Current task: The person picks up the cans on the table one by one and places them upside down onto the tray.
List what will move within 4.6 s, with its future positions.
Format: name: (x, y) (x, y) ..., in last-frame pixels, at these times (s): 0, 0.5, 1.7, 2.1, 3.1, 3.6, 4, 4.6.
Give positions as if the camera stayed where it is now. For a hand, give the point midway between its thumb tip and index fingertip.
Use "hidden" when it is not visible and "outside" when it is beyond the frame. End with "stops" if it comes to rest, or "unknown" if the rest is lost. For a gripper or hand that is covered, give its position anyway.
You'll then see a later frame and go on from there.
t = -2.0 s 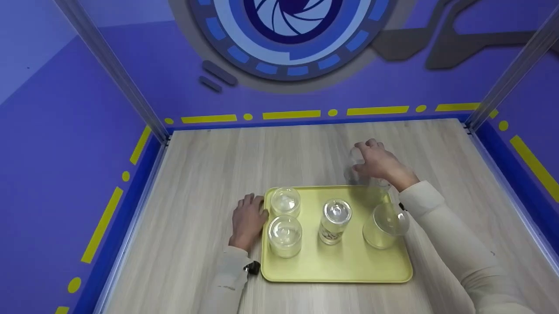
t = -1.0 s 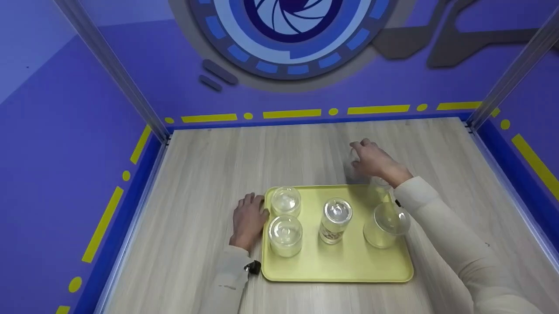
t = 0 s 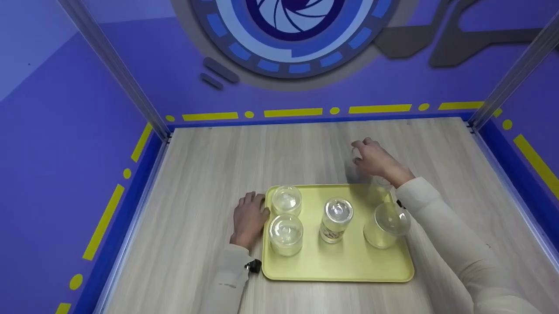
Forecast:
right hand: (356, 155) (356, 155) (362, 151) (365, 149) (368, 153) (370, 155) (373, 157) (375, 159)

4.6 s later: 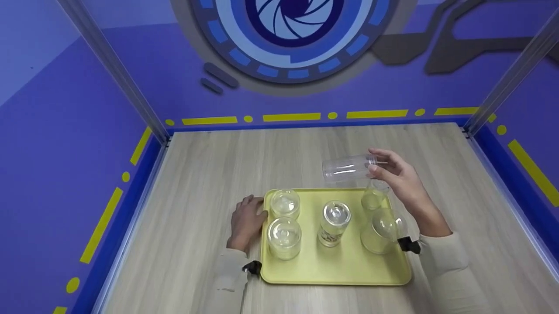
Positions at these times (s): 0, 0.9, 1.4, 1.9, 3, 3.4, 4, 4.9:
tall clear plastic can: (349, 168) (351, 168) (352, 168) (346, 170) (335, 175) (333, 174) stops
left hand: (268, 208) (264, 184) (274, 174) (283, 173) (307, 169) (313, 171) stops
right hand: (372, 162) (376, 162) (376, 164) (371, 165) (360, 170) stops

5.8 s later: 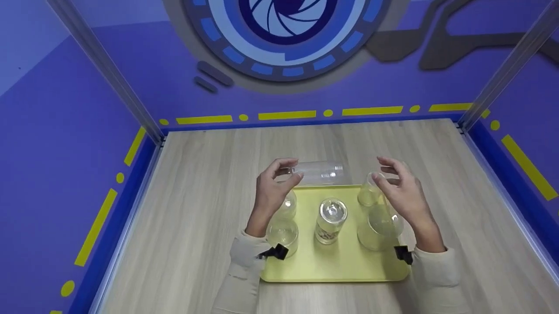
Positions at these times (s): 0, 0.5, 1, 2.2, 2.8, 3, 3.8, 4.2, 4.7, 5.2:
tall clear plastic can: (316, 173) (313, 172) (313, 172) (312, 176) (315, 178) (317, 179) (317, 183) (317, 184) (317, 187) (317, 190)
left hand: (303, 171) (301, 168) (305, 168) (311, 170) (316, 171) (318, 172) (319, 176) (320, 176) (323, 180) (326, 182)
right hand: (377, 169) (395, 177) (406, 182) (400, 202) (398, 210) (396, 215) (394, 224) stops

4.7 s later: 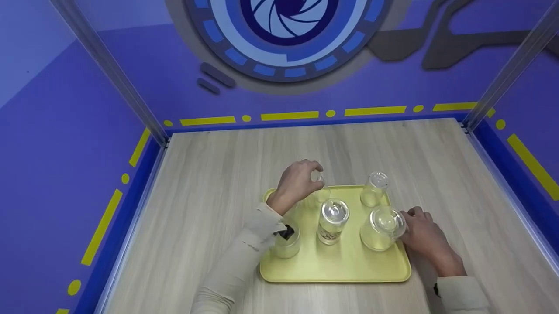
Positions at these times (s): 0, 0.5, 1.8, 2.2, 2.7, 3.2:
left hand: (325, 180) (328, 183) (338, 192) stops

